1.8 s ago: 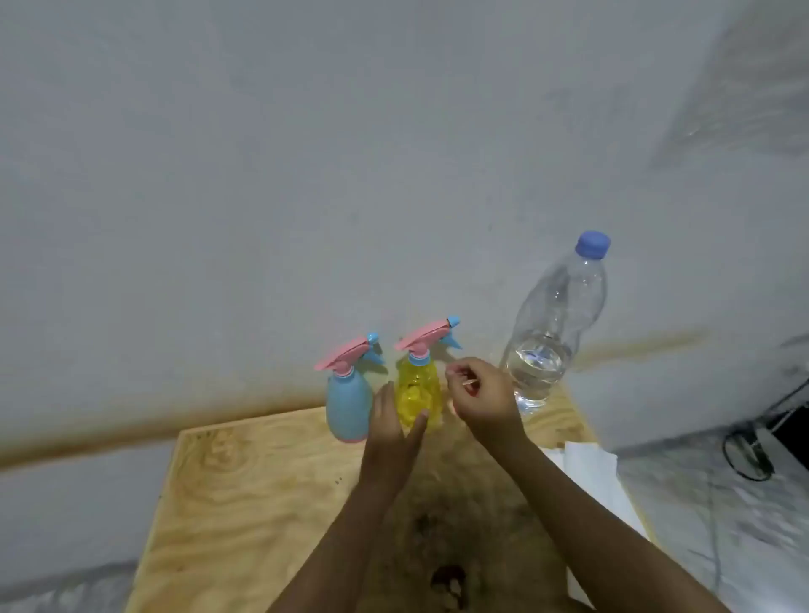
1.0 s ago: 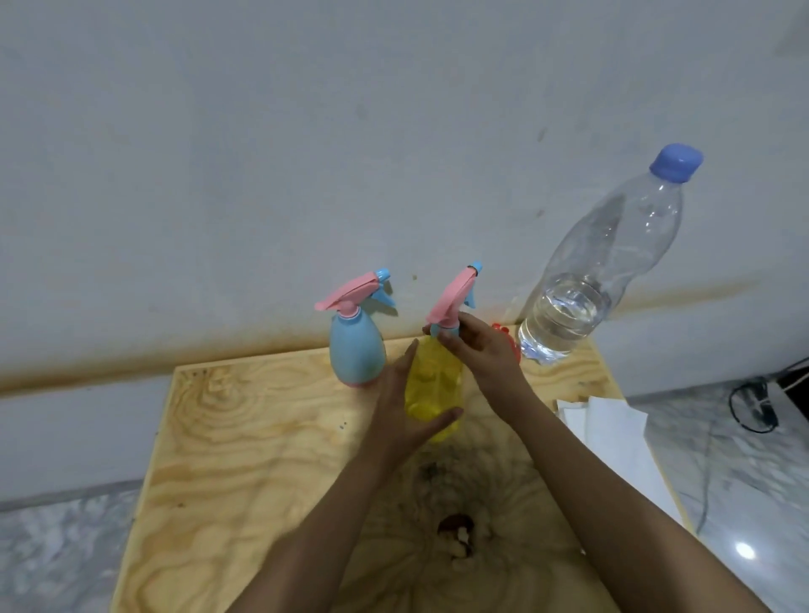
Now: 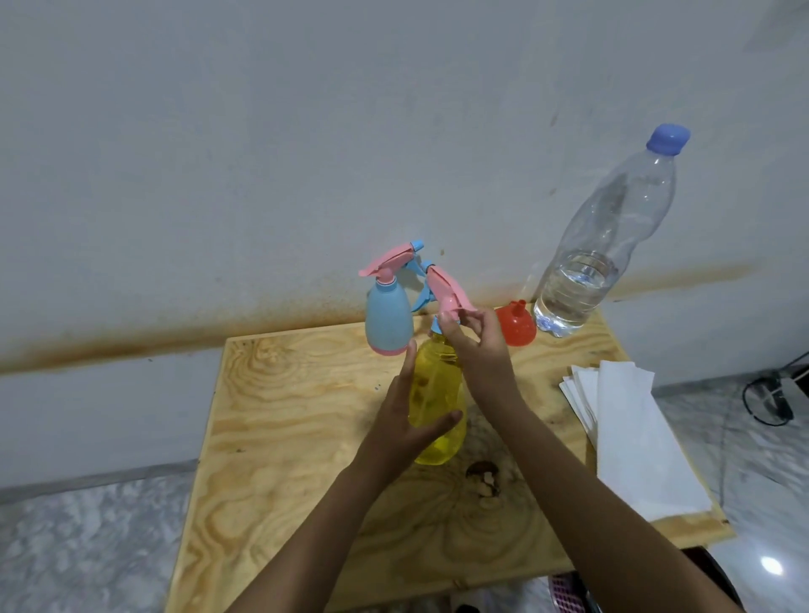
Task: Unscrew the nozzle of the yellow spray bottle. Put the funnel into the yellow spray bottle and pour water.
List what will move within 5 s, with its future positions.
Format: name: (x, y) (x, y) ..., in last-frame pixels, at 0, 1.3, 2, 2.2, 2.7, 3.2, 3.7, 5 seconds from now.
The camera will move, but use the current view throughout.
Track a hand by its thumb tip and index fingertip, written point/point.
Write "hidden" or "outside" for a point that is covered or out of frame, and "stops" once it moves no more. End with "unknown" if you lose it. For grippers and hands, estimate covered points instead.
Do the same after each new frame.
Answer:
yellow spray bottle: (437, 399) (422, 396) (409, 394) (413, 401) (385, 403) (376, 415) stops
pink and blue spray nozzle with tube: (446, 293) (424, 289) (424, 286) (459, 246) (471, 253) (422, 399) (419, 398) (419, 405)
red funnel: (514, 324) (514, 324) (514, 324) (514, 324) (514, 324) (514, 324) (514, 324) (479, 350)
left hand: (465, 410)/(418, 338) (452, 403)/(399, 333) (441, 412)/(387, 339) (441, 425)/(392, 348) (416, 423)/(358, 361) (408, 440)/(351, 384) (396, 438)/(344, 389) (397, 437)/(343, 391)
right hand: (441, 315)/(452, 307) (409, 325)/(428, 308) (413, 320)/(403, 305) (438, 285)/(422, 269) (469, 282)/(473, 266) (430, 409)/(433, 401) (433, 413)/(444, 390) (458, 363)/(484, 329)

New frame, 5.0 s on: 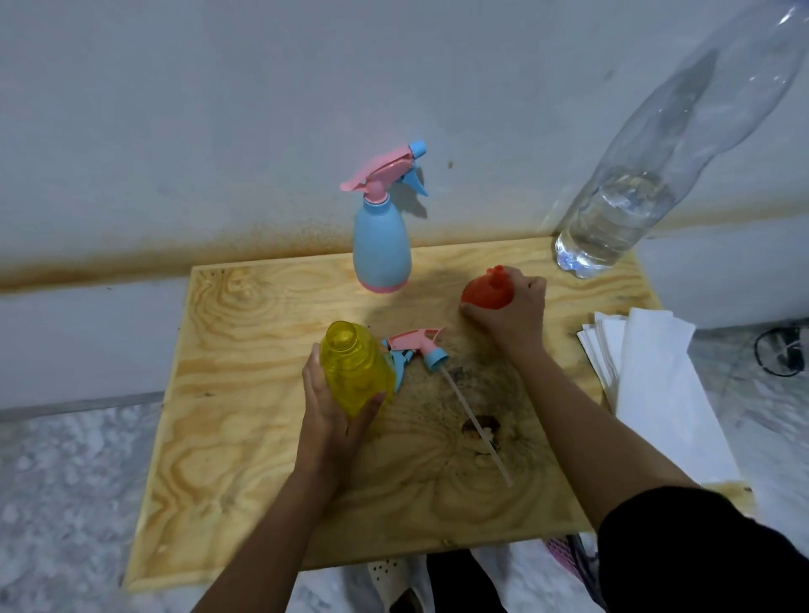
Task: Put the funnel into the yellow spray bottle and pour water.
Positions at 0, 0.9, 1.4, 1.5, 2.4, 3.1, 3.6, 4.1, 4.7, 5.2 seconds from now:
red funnel: (488, 291) (382, 372) (368, 362) (360, 361) (320, 341) (300, 326) (308, 319) (329, 315) stops
large clear plastic water bottle: (676, 142) (676, 142) (676, 142) (676, 142) (676, 142) (676, 142) (676, 142) (676, 142) (676, 142) (698, 141)
left hand: (383, 391)/(320, 336) (368, 368)/(335, 315) (367, 369)/(334, 315) (367, 369)/(333, 316) (364, 372)/(330, 315) (366, 371)/(334, 326) (364, 375)/(334, 334) (399, 435)/(359, 393) (695, 204)/(632, 124) (784, 104)/outside
right hand: (462, 304)/(495, 265) (382, 378)/(386, 281) (389, 372)/(375, 286) (386, 368)/(365, 284) (345, 369)/(308, 271) (280, 351)/(276, 258) (283, 358)/(287, 252) (468, 384)/(467, 281) (656, 300)/(686, 245) (604, 200)/(678, 155)

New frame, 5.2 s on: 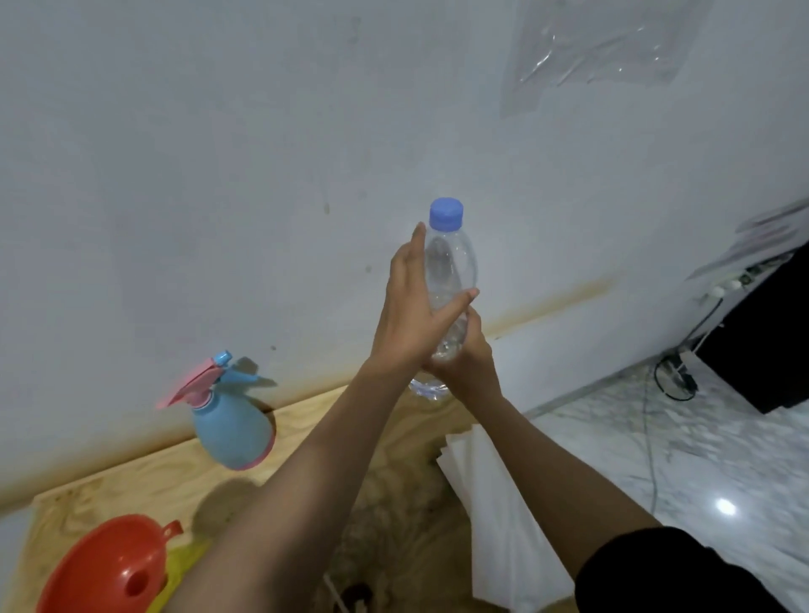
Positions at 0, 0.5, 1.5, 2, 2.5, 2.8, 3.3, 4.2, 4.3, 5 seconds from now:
large clear plastic water bottle: (446, 303) (431, 365) (434, 564) (433, 566) (443, 552) (428, 558) (436, 558) (450, 584) (457, 597) (429, 560)
blue bottle cap: (445, 214) (445, 214) (445, 214) (418, 382) (419, 384) (410, 383) (428, 398) (431, 428) (434, 438) (282, 534)
left hand: (474, 285)/(416, 219) (469, 358)/(399, 278) (476, 578)/(401, 472) (456, 536)/(456, 486) (463, 510)/(434, 480) (429, 502)/(428, 428) (482, 503)/(437, 453) (468, 502)/(440, 460) (485, 504)/(440, 479) (315, 552)/(271, 551)
right hand: (402, 354)/(455, 301) (384, 424)/(440, 359) outside/(448, 489) (396, 588)/(462, 457) (404, 565)/(461, 448) (390, 578)/(449, 448) (408, 587)/(452, 448) outside/(449, 465) outside/(447, 468) (395, 588)/(451, 452)

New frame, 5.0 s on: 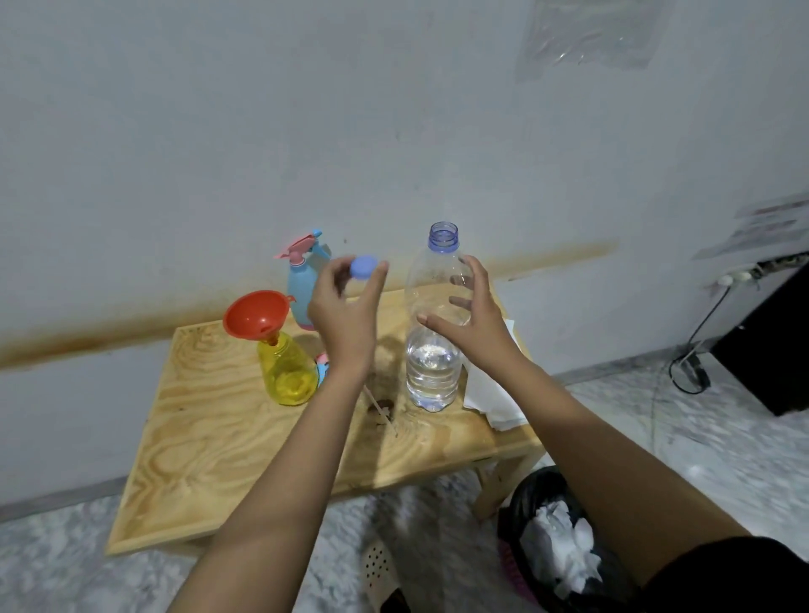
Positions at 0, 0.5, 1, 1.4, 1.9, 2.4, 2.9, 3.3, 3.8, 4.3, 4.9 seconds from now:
large clear plastic water bottle: (437, 321) (439, 315) (443, 304) (391, 295) (385, 295) (406, 315) (409, 302) (410, 298) (413, 289) (404, 303) (397, 287)
blue bottle cap: (364, 267) (365, 425) stops
left hand: (382, 265)/(361, 263) (373, 430)/(359, 418) (474, 292)/(417, 237) (408, 262)/(351, 231) (341, 273)/(300, 268) (345, 311)/(315, 301) (333, 298)/(304, 306) (334, 297)/(312, 303) (334, 293)/(309, 306) (334, 294)/(311, 297) (400, 251)/(347, 224)
right hand: (417, 315)/(457, 258) (424, 329)/(473, 266) (407, 345)/(448, 296) (378, 337)/(413, 278) (393, 334)/(380, 261) (412, 341)/(385, 276) (411, 327)/(380, 265) (408, 320)/(377, 261) (417, 311)/(379, 257) (408, 327)/(379, 265) (389, 327)/(419, 258)

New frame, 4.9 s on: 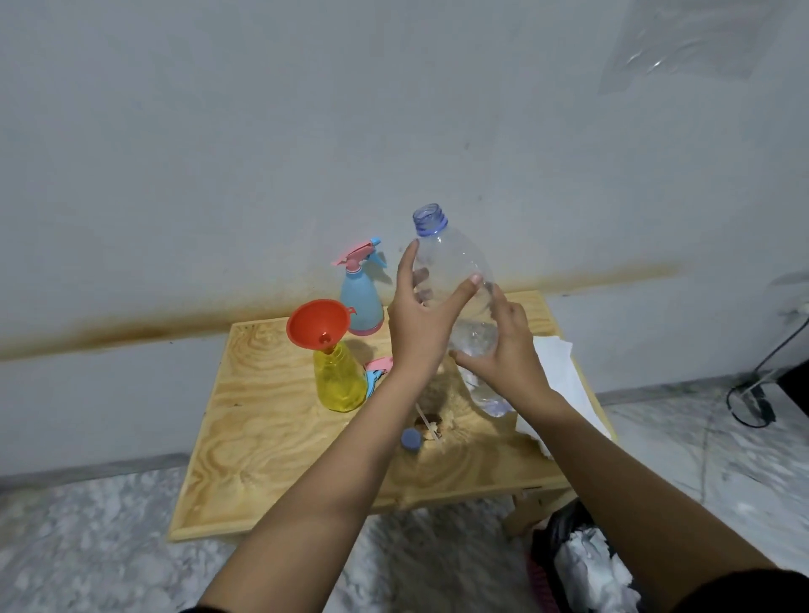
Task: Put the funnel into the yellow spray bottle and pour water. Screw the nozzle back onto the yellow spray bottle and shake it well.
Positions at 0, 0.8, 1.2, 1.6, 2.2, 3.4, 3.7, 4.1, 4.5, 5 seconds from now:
red funnel: (319, 325) (319, 325) (319, 325) (319, 325) (319, 325) (319, 306) (396, 323) (416, 359) (415, 352) (422, 355)
large clear plastic water bottle: (463, 310) (485, 318) (498, 312) stops
left hand: (474, 276)/(418, 243) (512, 306)/(472, 247) (522, 301)/(487, 244) (516, 305)/(479, 246) (425, 391)/(396, 363) (342, 371)/(326, 340) (341, 369)/(321, 341) (339, 369)/(322, 341) (339, 372)/(318, 340) (330, 371)/(309, 342)
right hand: (450, 348)/(486, 279) (461, 356)/(502, 303) (469, 349)/(512, 298) (473, 349)/(515, 304) (483, 403)/(490, 381) (296, 323)/(349, 281) (372, 332)/(422, 308) (394, 357)/(434, 350) (391, 356)/(435, 330) (390, 379)/(399, 361)

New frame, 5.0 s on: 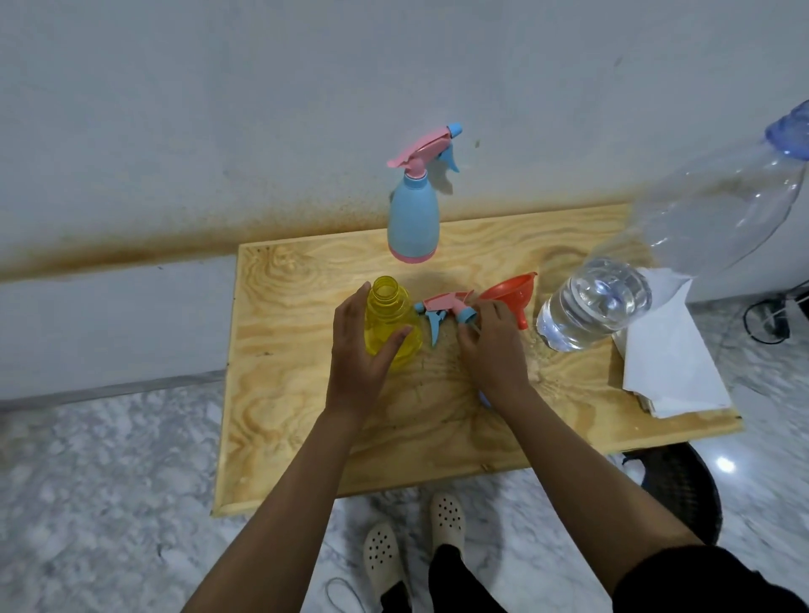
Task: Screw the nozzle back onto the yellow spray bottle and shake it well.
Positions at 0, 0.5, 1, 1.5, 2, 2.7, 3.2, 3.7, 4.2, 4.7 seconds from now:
yellow spray bottle: (392, 324) (390, 325) (389, 326) (384, 323) (386, 334) (402, 345) (398, 333) stops
pink and blue spray nozzle with tube: (446, 305) (439, 281) (445, 103) (380, 245) (391, 251) (417, 210) (417, 204) (373, 190) (413, 190) (412, 185)
left hand: (404, 323)/(367, 281) (403, 325)/(366, 283) (403, 326)/(372, 282) (417, 337)/(372, 286) (414, 347)/(368, 286) (426, 355)/(369, 268) (421, 342)/(365, 257) (415, 337)/(363, 248) (417, 344)/(371, 255) (423, 340)/(382, 257)
right hand: (465, 324)/(473, 301) (449, 299)/(460, 292) (423, 159)/(447, 121) (371, 277)/(375, 254) (366, 288)/(392, 258) (385, 266)/(381, 242) (387, 257)/(397, 224) (380, 248)/(382, 221) (382, 246)/(400, 215) (389, 244)/(380, 229)

